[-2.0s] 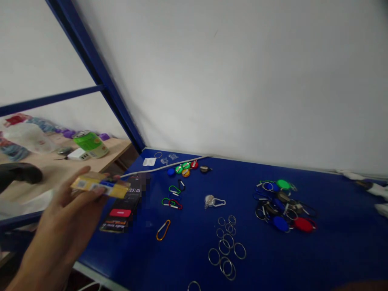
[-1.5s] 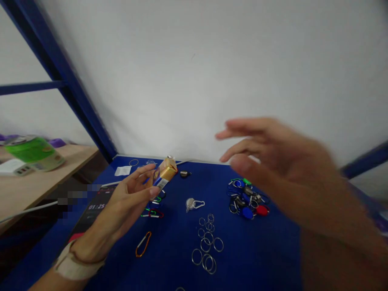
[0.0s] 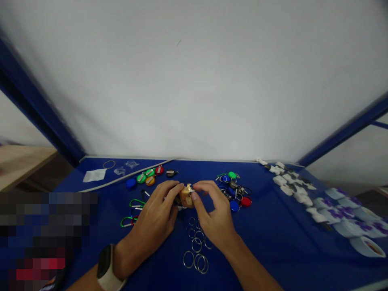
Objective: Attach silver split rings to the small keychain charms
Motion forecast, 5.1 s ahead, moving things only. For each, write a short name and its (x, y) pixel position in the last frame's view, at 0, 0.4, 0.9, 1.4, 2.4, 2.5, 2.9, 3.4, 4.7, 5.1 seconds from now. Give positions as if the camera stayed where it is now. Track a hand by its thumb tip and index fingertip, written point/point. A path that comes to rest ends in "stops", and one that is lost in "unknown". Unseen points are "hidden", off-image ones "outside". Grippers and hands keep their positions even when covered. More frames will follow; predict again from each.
yellow cigarette pack: (187, 197) (188, 206) (173, 197) (168, 195) (171, 201) (166, 195) (162, 190) (173, 196) (159, 197) (173, 202)
left hand: (172, 202)/(184, 186) (179, 218)/(189, 195) (184, 202)/(180, 187) (173, 192)/(175, 181) (180, 200)/(183, 196) (174, 190)/(177, 187) (170, 186)/(171, 183) (187, 204)/(184, 191) (175, 191)/(172, 188) (182, 207)/(178, 197)
right hand: (196, 194)/(194, 190) (200, 195)/(197, 197) (196, 199)/(196, 189) (191, 208)/(198, 177) (194, 198)/(193, 188) (188, 206)/(189, 188) (184, 215)/(187, 184) (198, 199)/(197, 190) (186, 212)/(186, 193) (192, 210)/(185, 202)

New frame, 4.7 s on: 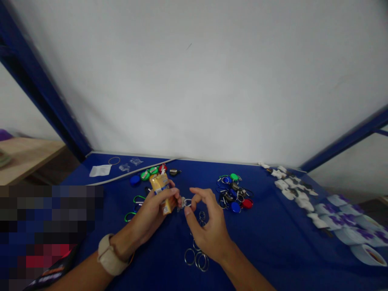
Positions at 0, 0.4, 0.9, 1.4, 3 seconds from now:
yellow cigarette pack: (163, 193) (176, 199) (179, 203) (165, 194) (184, 205)
left hand: (179, 189)/(176, 186) (185, 204)/(181, 195) (178, 205)/(180, 198) (175, 180)/(179, 185) (181, 210)/(186, 195)
right hand: (189, 209)/(190, 191) (194, 208)/(189, 199) (189, 216)/(181, 205) (189, 211)/(188, 192) (194, 202)/(194, 201)

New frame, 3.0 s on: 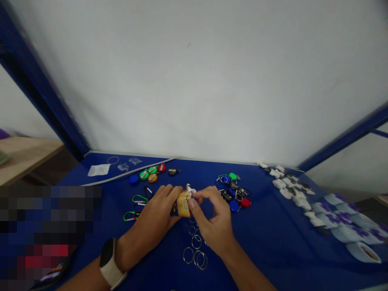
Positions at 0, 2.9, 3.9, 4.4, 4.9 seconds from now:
yellow cigarette pack: (184, 204) (169, 195) outside hidden hidden
left hand: (181, 209)/(185, 194) (183, 205)/(178, 189) unknown
right hand: (193, 201)/(193, 200) (180, 208)/(187, 191) outside (192, 195)/(190, 197) (195, 204)/(192, 202)

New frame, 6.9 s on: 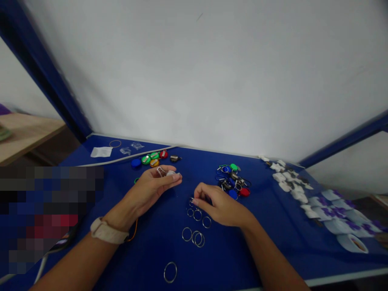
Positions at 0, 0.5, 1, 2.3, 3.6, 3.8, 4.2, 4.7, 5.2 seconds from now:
silver keychain charm with clip: (169, 174) (174, 182) (175, 185) (178, 186) (174, 189) (175, 190) stops
silver split ring: (193, 201) (188, 190) (187, 192) (189, 189) (185, 194) (187, 191) (189, 189) stops
left hand: (179, 175)/(175, 170) (188, 186)/(182, 182) (190, 187)/(184, 185) (189, 188)/(186, 186) (184, 191)/(185, 193) (185, 190)/(187, 191) stops
right hand: (193, 202)/(195, 203) (191, 190)/(189, 194) (188, 192)/(186, 199) (191, 191)/(186, 201) (188, 199)/(186, 204) (189, 194)/(187, 202) (190, 189)/(190, 192) (192, 188)/(197, 198) (193, 188)/(195, 195)

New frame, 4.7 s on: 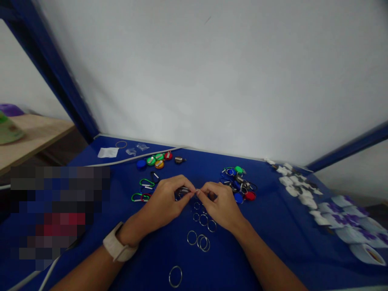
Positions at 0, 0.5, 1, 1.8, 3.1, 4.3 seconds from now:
left hand: (193, 192)/(196, 195) (191, 192)/(195, 194) (190, 193)/(194, 196) (190, 192)/(193, 195) (188, 187)/(191, 185) (140, 161)/(143, 158)
right hand: (198, 190)/(203, 201) (198, 190)/(201, 198) (198, 191)/(198, 195) (196, 194)/(192, 192) (245, 161)/(243, 165) (227, 171)/(224, 170)

